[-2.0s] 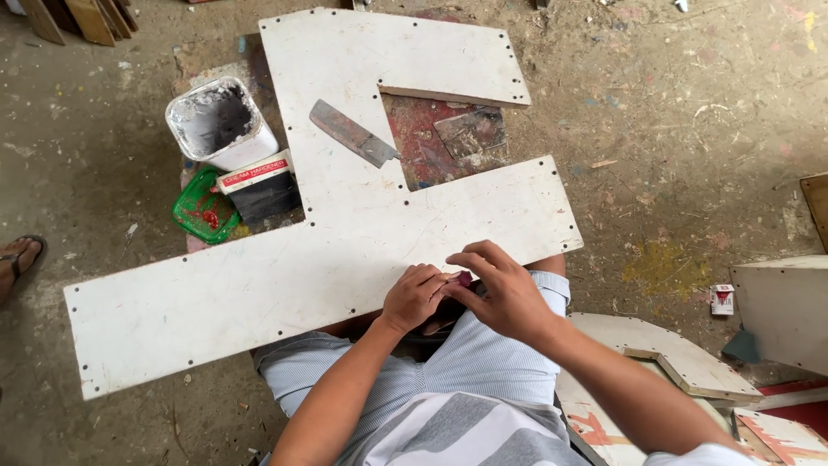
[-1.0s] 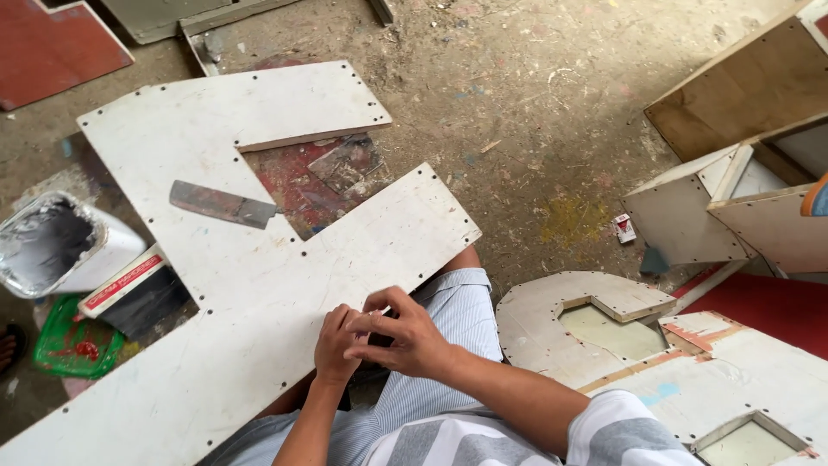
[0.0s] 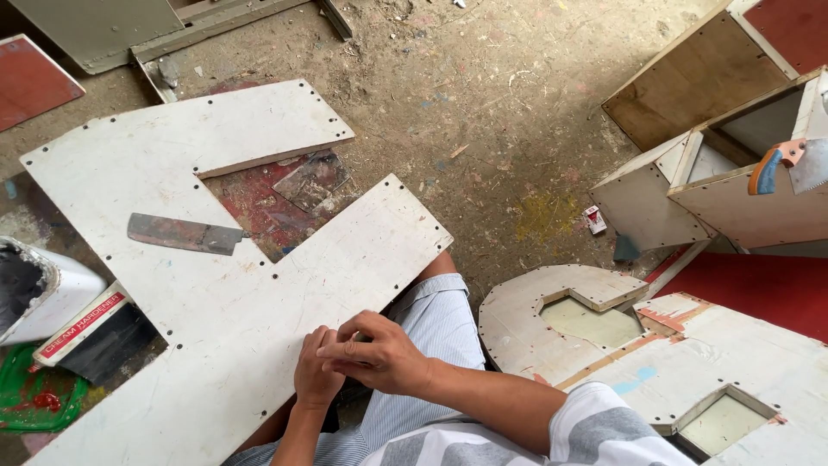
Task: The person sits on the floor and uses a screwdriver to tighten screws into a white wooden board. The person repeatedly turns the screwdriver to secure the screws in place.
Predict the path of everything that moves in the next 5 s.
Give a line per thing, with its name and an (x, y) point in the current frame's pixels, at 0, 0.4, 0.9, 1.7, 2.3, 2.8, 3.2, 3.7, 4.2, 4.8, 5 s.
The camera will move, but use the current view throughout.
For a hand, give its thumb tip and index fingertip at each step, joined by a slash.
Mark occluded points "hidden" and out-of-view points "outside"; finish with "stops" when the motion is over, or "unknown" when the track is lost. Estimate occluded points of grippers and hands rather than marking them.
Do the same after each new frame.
red-handled screwdriver: hidden hidden hidden (338, 344) (335, 343) (332, 342) (330, 341) (336, 337) (326, 331) (319, 338) (333, 333)
left hand: (347, 338)/(337, 354) (341, 341)/(340, 336) (346, 335)/(342, 339) (335, 344)/(337, 341) (336, 341)/(339, 328) (330, 345)/(344, 332) (346, 330)/(335, 337) (348, 334)/(335, 339) (342, 350)/(334, 334) (336, 340)/(334, 338) (340, 338)/(336, 336)
right hand: (328, 365)/(319, 351) (329, 364)/(309, 355) (325, 357)/(309, 341) (337, 348)/(318, 334) (336, 339)/(319, 329) (319, 363)/(290, 352) (345, 343)/(352, 333) (351, 334)/(348, 328) (321, 343)/(325, 327) (321, 352)/(308, 337) (336, 330)/(359, 314)

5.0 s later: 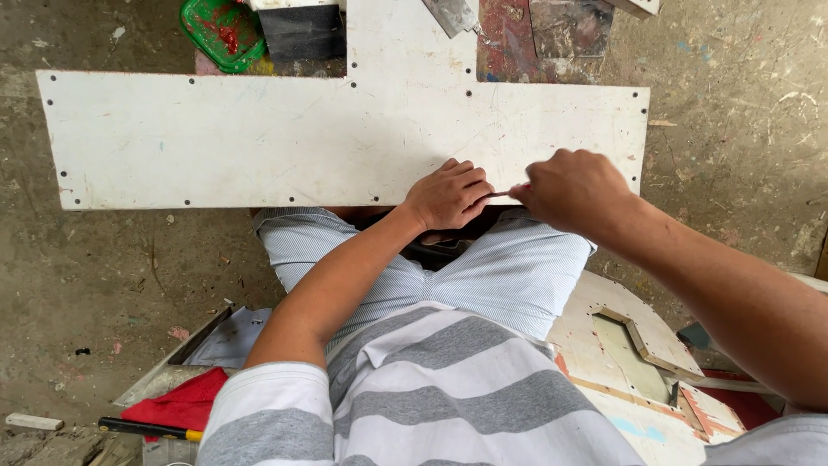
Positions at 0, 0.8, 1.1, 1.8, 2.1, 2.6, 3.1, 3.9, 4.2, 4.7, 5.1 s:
red-handled screwdriver: (512, 193) (506, 205) (500, 199) (498, 203) (509, 203) (507, 199) (501, 205) (545, 191) (537, 201) (503, 188) (509, 214)
right hand: (524, 193)/(547, 197) (497, 230)/(522, 201) (523, 217)/(511, 208) (504, 212)/(518, 204) (485, 219)/(523, 189) (495, 207)/(525, 194) (505, 210)/(527, 210) (556, 197)/(575, 194) (544, 207)/(562, 204) (497, 203)/(498, 189) (517, 187)/(485, 217)

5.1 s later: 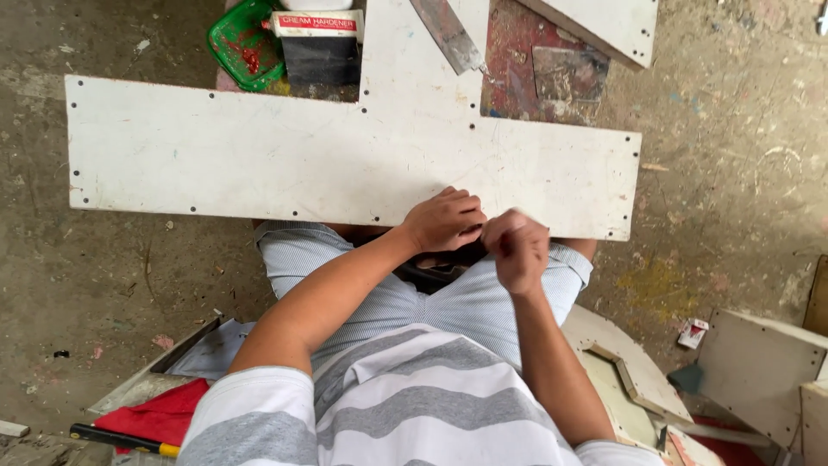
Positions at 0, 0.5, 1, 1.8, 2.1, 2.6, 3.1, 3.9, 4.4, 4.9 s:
red-handled screwdriver: (506, 241) (481, 242) (490, 225) (485, 245) (503, 231) (495, 229) (484, 239) (507, 232) (500, 232) (512, 220)
left hand: (481, 230)/(474, 224) (473, 229)/(470, 225) (487, 237)/(475, 225) (485, 239)/(482, 229) (487, 240)/(491, 229) (490, 234)/(494, 219) (485, 237)/(488, 223) stops
right hand: (515, 216)/(482, 243) (455, 246)/(475, 269) (477, 225)/(488, 245) (489, 238)/(484, 251) (514, 209)/(506, 210) (505, 228)/(508, 207) (482, 227)/(470, 235) (494, 254)/(522, 229) (501, 239)/(523, 235) (528, 225)/(533, 220)

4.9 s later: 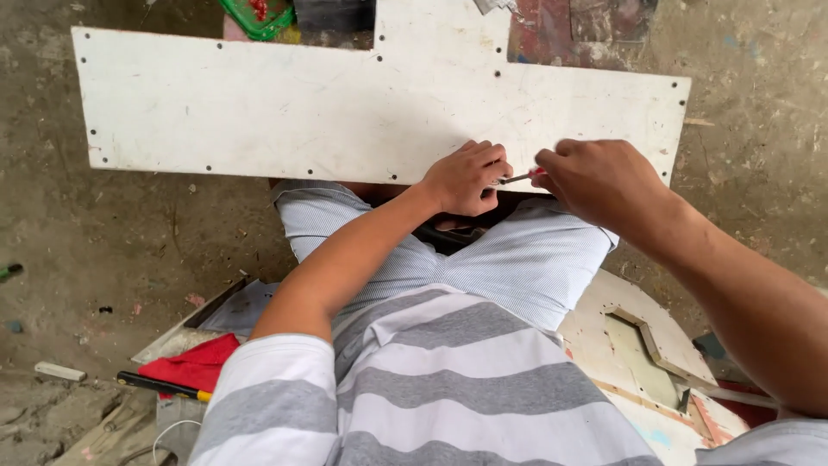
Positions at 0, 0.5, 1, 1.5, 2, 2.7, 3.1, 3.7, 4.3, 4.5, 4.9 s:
red-handled screwdriver: (530, 175) (533, 173) (520, 180) (518, 185) (515, 187) (526, 176) (527, 175) (518, 186) (522, 182) (526, 177) (519, 182)
right hand: (547, 180)/(554, 175) (550, 179)/(546, 175) (518, 191)/(524, 166) (544, 194)/(525, 187) (516, 196)/(526, 185) (526, 200)/(517, 155) (521, 192)/(533, 162) (519, 200)/(536, 190) (534, 201)/(512, 167) (528, 186)/(541, 164) (528, 188)/(550, 185)

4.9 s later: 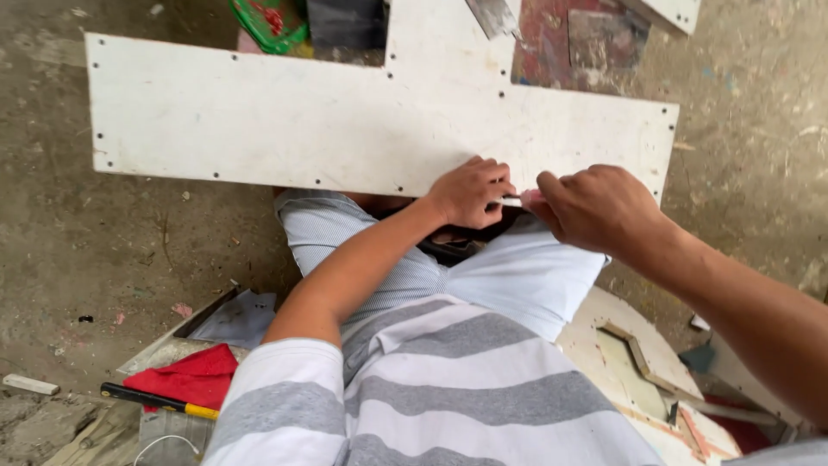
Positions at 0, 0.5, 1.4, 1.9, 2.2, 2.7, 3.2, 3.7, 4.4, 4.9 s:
right hand: (537, 205)/(558, 201) (552, 198)/(577, 199) (546, 199)/(550, 198) (547, 204)/(561, 186) (540, 196)/(544, 181) (546, 211)/(556, 208) (545, 214)/(541, 209) (542, 218)/(533, 211) (548, 215)/(551, 212) (550, 217)/(534, 212)

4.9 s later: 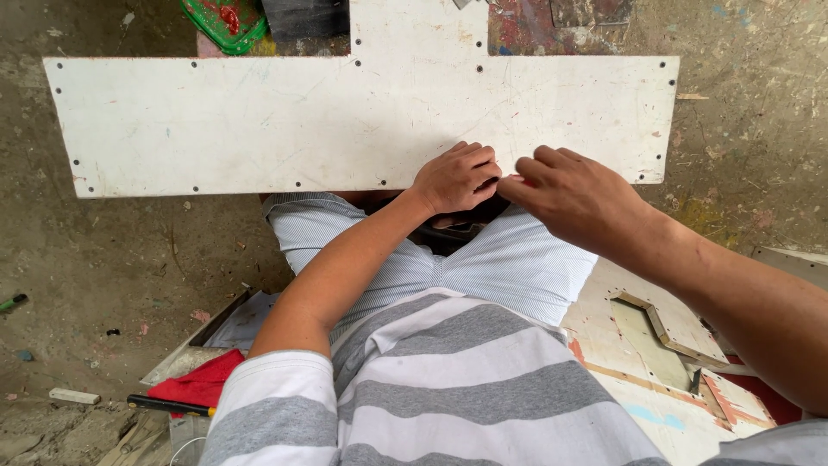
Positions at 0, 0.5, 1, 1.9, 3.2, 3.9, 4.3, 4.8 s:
right hand: (537, 198)/(519, 195) (526, 203)/(515, 195) (510, 190)/(517, 173) (527, 201)/(517, 191) (520, 199)/(514, 196) (505, 182)/(504, 159) (511, 175)/(530, 158) (511, 183)/(530, 157)

